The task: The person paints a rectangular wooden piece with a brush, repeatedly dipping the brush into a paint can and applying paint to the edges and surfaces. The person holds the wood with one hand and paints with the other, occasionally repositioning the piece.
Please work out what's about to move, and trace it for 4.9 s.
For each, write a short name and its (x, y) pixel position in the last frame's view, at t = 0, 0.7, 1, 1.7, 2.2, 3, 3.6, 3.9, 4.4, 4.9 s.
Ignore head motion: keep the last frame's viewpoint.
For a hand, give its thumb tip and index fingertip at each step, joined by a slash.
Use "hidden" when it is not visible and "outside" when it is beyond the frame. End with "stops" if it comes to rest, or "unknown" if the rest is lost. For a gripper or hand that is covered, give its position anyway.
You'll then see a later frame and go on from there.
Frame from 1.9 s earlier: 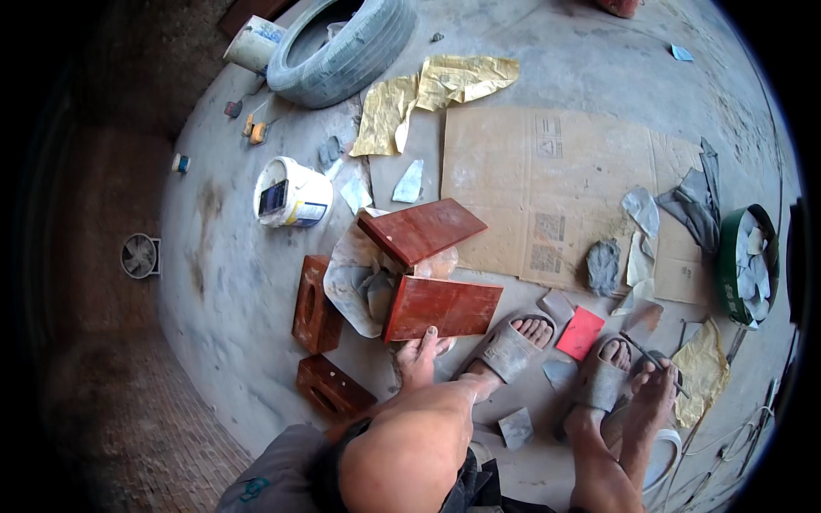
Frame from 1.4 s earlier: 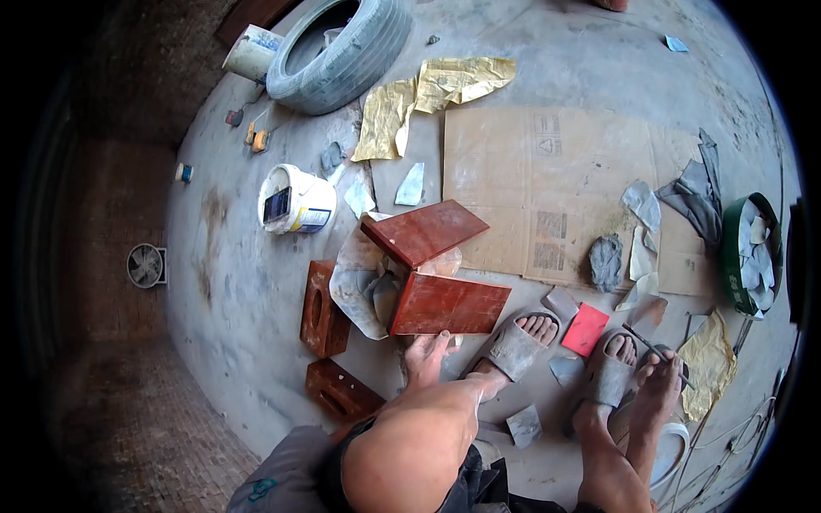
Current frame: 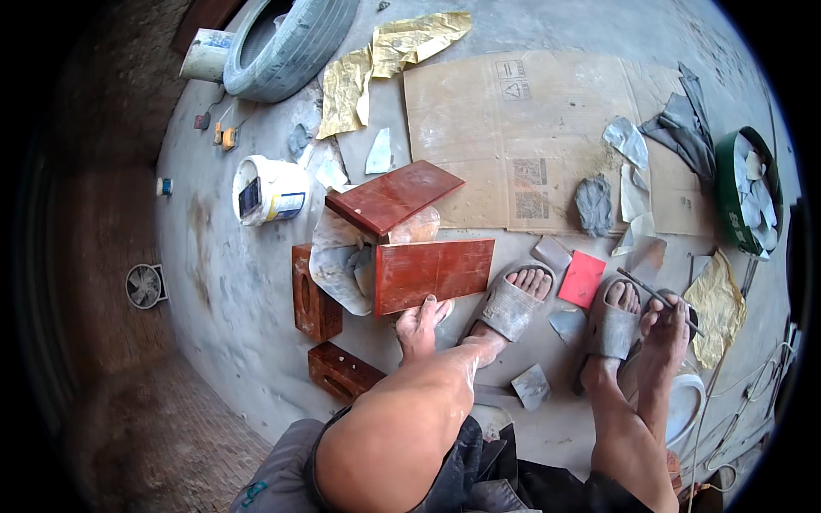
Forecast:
red-brown wooden panel: (434, 273) (457, 269) stops
red-brown wooden panel: (395, 196) (395, 196) (395, 196) (395, 196) (404, 180) (580, 223) (533, 178) (505, 232) (481, 268) (494, 277)
thin paintbrush: (661, 300) (657, 299) (657, 302) (660, 306) (657, 305) (704, 311) (665, 339) (675, 344) (671, 335) (670, 335)
left hand: (423, 306)/(431, 305) (408, 305)/(415, 303) (301, 234)/(309, 240) (402, 184)/(373, 181) (404, 154)/(405, 164) (569, 222)/(585, 214) (573, 253)/(586, 234) (547, 268)/(556, 250) (529, 292)/(530, 260) (537, 294)/(538, 253)
right hand: (682, 306)/(668, 296) (678, 306)/(664, 298) (678, 309)/(665, 301) (680, 309)/(666, 303) (675, 306)/(662, 301) (727, 336)/(718, 310) (667, 345)/(667, 329) (673, 350)/(676, 334) (671, 345)/(672, 329) (669, 343)/(670, 327)

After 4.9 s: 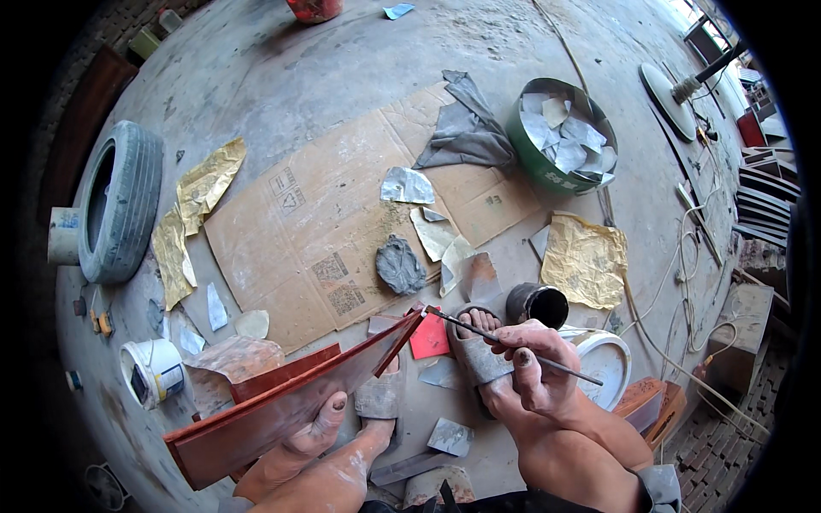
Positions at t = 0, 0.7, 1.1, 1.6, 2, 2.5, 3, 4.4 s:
red-brown wooden panel: (295, 403) (308, 403) (359, 421) (366, 428) (365, 427) (366, 426) (365, 428) (268, 334)
thin paintbrush: (513, 346) (524, 341) (542, 327) (533, 325) (532, 326) (531, 324) (536, 321) (476, 355)
left hand: (341, 397)/(321, 366) (320, 406)/(280, 367) (367, 435)/(367, 388) (366, 433)/(384, 404) (367, 434)/(385, 407) (367, 433)/(385, 406) (369, 432)/(384, 405) (335, 365)/(320, 332)
right hand: (517, 353)/(508, 340) (529, 348)/(518, 333) (561, 329)/(543, 320) (547, 324)/(529, 319) (541, 324)/(525, 319) (541, 322)/(524, 317) (554, 318)/(536, 313) (479, 358)/(469, 346)

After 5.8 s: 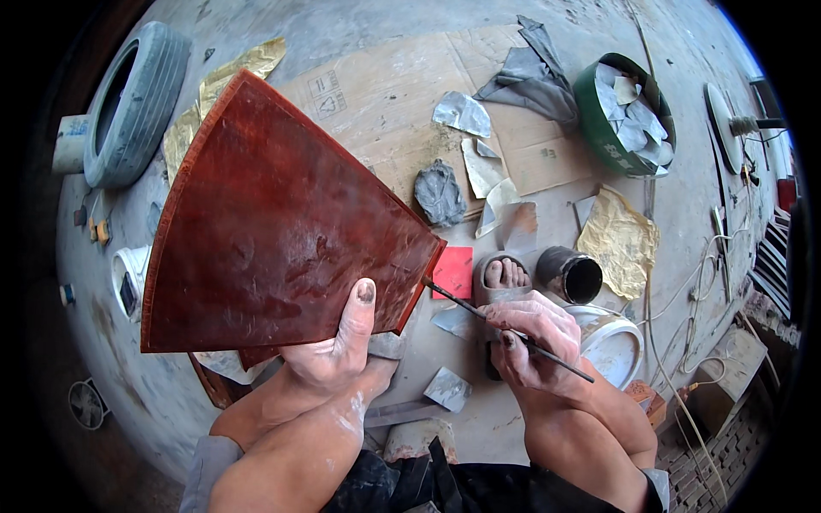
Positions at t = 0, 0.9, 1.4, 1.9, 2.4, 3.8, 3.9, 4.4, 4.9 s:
red-brown wooden panel: (285, 233) (274, 224) (273, 223) (348, 236) (378, 242) (306, 250) (302, 250) (282, 243) (270, 242)
thin paintbrush: (508, 331) (495, 353) (500, 351) (511, 292) (509, 275) (576, 331) (525, 329) (483, 371) (477, 377)
left hand: (363, 290)/(346, 241) (358, 281)/(352, 246) (353, 276)/(344, 245) (360, 259)/(373, 243) (369, 279)/(384, 239) (291, 220)/(301, 229) (288, 220)/(300, 230) (280, 217)/(301, 226) (289, 216)/(302, 233)
right hand: (506, 331)/(503, 318) (489, 351)/(484, 342) (496, 351)/(486, 344) (489, 260)/(482, 239) (459, 265)/(455, 250) (580, 308)/(526, 277) (544, 336)/(516, 308) (491, 378)/(473, 373) (488, 384)/(463, 379)

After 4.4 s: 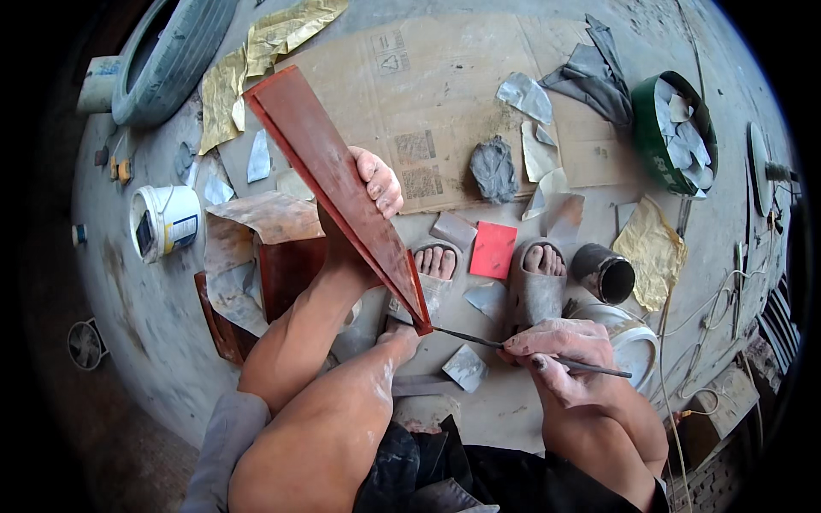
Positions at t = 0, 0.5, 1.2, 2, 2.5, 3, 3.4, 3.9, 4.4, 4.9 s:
red-brown wooden panel: (336, 190) (325, 186) (332, 189) (360, 187) (365, 176) (368, 176) (369, 172) (391, 150) (421, 140) (421, 136)
thin paintbrush: (529, 351) (522, 357) (520, 357) (523, 354) (525, 345) (526, 345) (524, 345) (554, 325) (556, 322) (550, 316)
left hand: (337, 162)/(360, 176) (350, 162)/(362, 182) (344, 162)/(365, 175) (337, 155)/(356, 170) (347, 147)/(361, 161) (345, 141)/(363, 162) (328, 141)/(354, 166) (333, 140)/(355, 153) (403, 195)/(381, 207) (404, 203)/(382, 202)
right hand: (535, 360)/(520, 352) (530, 366)/(509, 357) (526, 364)/(504, 355) (536, 369)/(516, 361) (533, 351)/(513, 341) (538, 351)/(515, 339) (539, 353)/(520, 338) (559, 344)/(544, 330) (567, 327)/(553, 311) (554, 319)/(544, 299)

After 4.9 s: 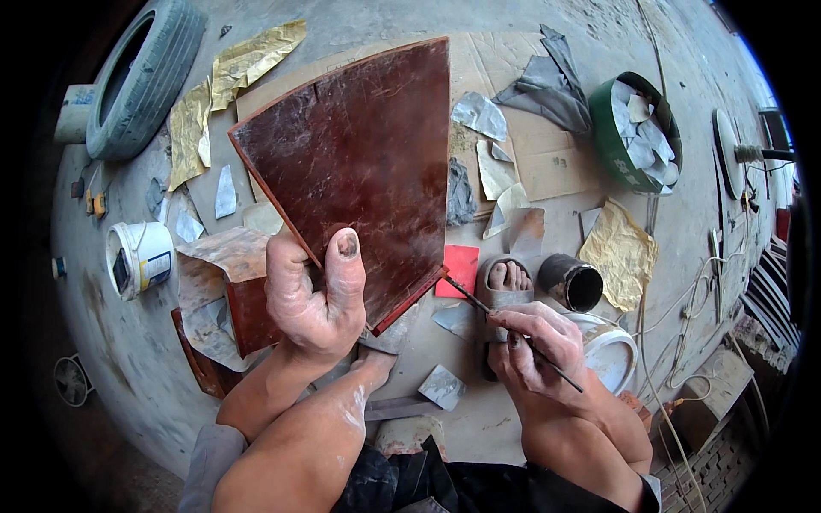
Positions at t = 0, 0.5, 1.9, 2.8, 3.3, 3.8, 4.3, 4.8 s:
red-brown wooden panel: (363, 173) (356, 171) (356, 171) (359, 175) (348, 184) (376, 220) (367, 203) (371, 197)
thin paintbrush: (513, 332) (508, 337) (485, 362) (485, 362) (580, 313) (592, 297) (590, 295) (616, 299)
left hand: (350, 240)/(331, 241) (344, 241)/(328, 241) (347, 233)/(331, 239) (348, 236)/(339, 243) (306, 196)/(313, 203) (330, 203)/(326, 186) (345, 207)/(335, 181) (345, 204)/(358, 182)
right hand: (519, 335)/(504, 317) (514, 338)/(498, 321) (490, 360)/(468, 350) (488, 359)/(468, 352) (587, 311)/(584, 302) (591, 305)/(589, 291) (582, 294)/(580, 282) (618, 286)/(605, 293)

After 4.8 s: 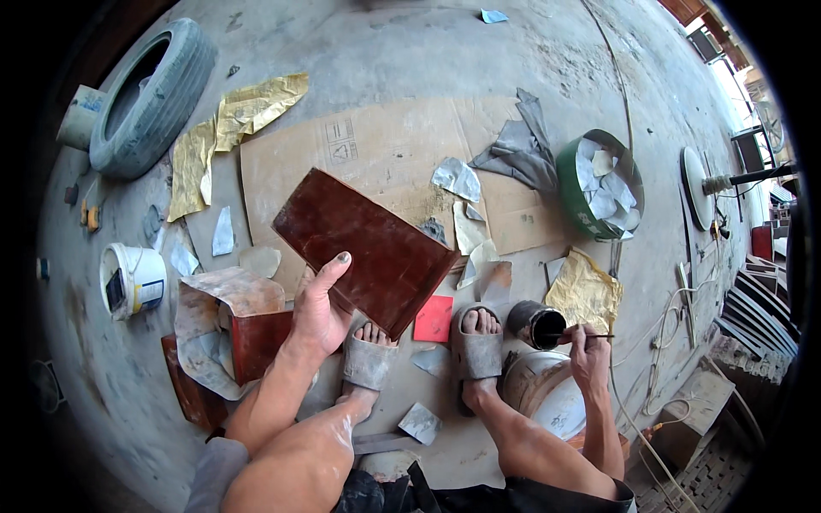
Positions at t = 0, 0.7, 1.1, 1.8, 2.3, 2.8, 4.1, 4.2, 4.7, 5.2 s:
red-brown wooden panel: (364, 250) (352, 252) (349, 253) (353, 251) (352, 252) (351, 251) (347, 242) (347, 243) (347, 245) (353, 248)
thin paintbrush: (580, 336) (598, 351) (592, 352) (510, 343) (517, 340) (506, 344) (477, 368) (474, 372) (487, 353) (515, 326)
left hand: (343, 256)/(354, 236) (351, 264)/(353, 243) (346, 264)/(351, 246) (345, 260)/(348, 237) (340, 263)/(345, 237) (340, 259)/(349, 237) (335, 250)/(341, 225) (334, 250)/(339, 226) (338, 253)/(344, 227) (339, 256)/(345, 230)
right hand: (582, 325)/(570, 331) (602, 339)/(588, 346) (599, 340)/(584, 348) (545, 354)/(524, 340) (532, 355)/(522, 334) (524, 362)/(512, 339) (493, 383)/(481, 366) (491, 386)/(478, 371) (504, 370)/(493, 351) (527, 345)/(519, 320)

